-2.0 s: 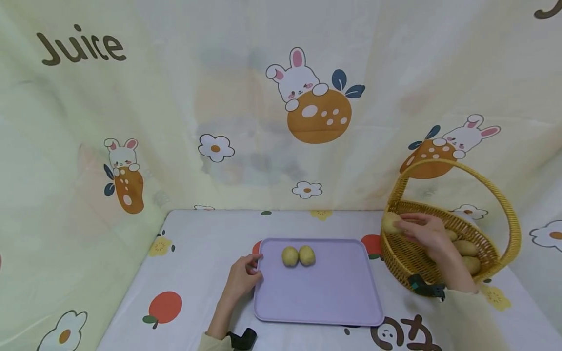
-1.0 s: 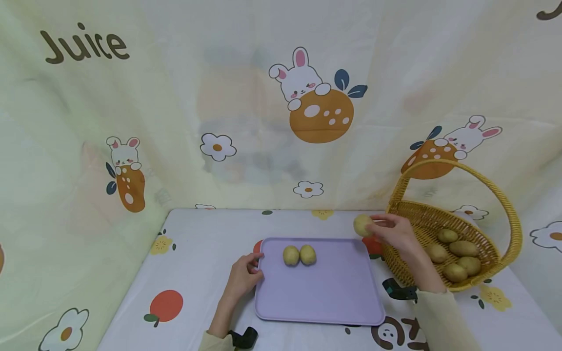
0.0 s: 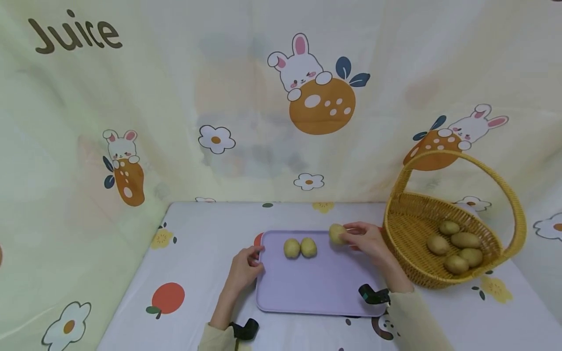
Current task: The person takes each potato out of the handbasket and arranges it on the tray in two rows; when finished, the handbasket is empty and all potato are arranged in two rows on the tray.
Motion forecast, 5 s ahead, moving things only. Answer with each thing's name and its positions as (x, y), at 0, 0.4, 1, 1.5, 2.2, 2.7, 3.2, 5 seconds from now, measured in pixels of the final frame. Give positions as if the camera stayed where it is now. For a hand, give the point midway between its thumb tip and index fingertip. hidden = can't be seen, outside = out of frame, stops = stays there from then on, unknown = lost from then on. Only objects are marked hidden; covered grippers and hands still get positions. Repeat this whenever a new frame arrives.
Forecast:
yellow potato: (337, 234) (330, 240) (325, 243) stops
right hand: (350, 229) (342, 234) (338, 237) (338, 238) (338, 240) (342, 236) (368, 221) (440, 236)

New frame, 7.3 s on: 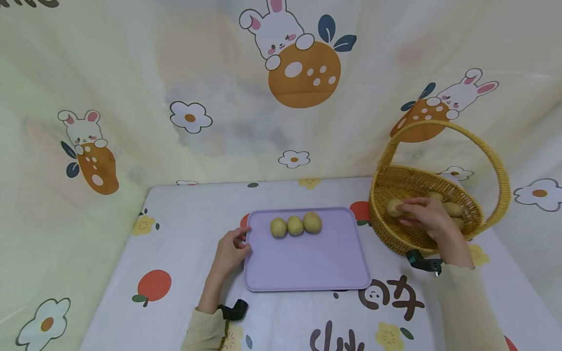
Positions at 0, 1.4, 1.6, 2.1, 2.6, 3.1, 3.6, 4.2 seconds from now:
yellow potato: (396, 208) (348, 202) (337, 207) (331, 222) stops
right hand: (403, 204) (359, 198) (349, 204) (342, 216) (342, 217) (344, 215) (345, 215) (349, 210)

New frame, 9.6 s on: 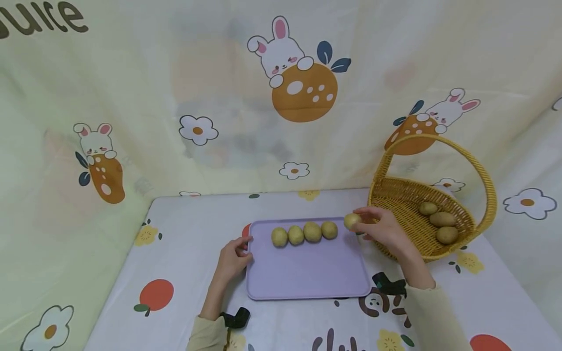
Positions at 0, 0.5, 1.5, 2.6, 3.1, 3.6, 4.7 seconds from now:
yellow potato: (353, 222) (312, 245) (284, 254) stops
right hand: (359, 218) (322, 242) (294, 252) (297, 249) (305, 246) (343, 225) (411, 203)

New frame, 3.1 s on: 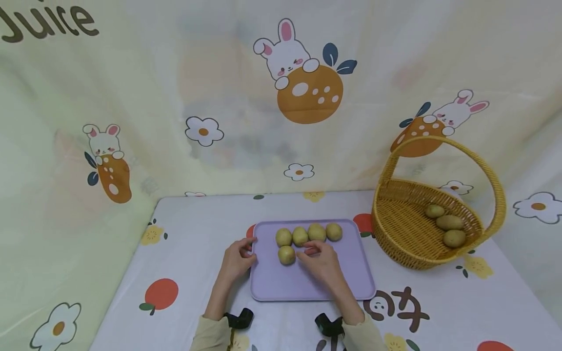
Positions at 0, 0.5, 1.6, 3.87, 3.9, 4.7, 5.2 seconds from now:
yellow potato: (435, 211) (435, 211) hidden (424, 207) (424, 207) (421, 214) (420, 215)
right hand: (310, 247) (347, 227) (417, 205) unknown

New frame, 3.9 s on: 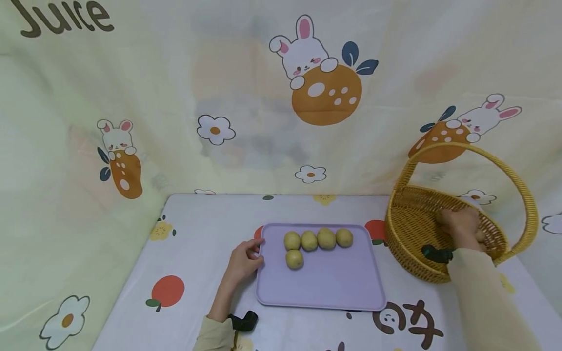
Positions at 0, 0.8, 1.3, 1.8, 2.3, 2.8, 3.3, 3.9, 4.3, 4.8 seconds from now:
yellow potato: (443, 216) (440, 224) (438, 224) (433, 224) (430, 223) (419, 223) (408, 226) (370, 237) (343, 250) (322, 262)
right hand: (450, 217) (441, 218) (442, 219) (438, 218) (434, 217) (426, 216) (418, 220) (380, 231) (353, 244) (333, 254)

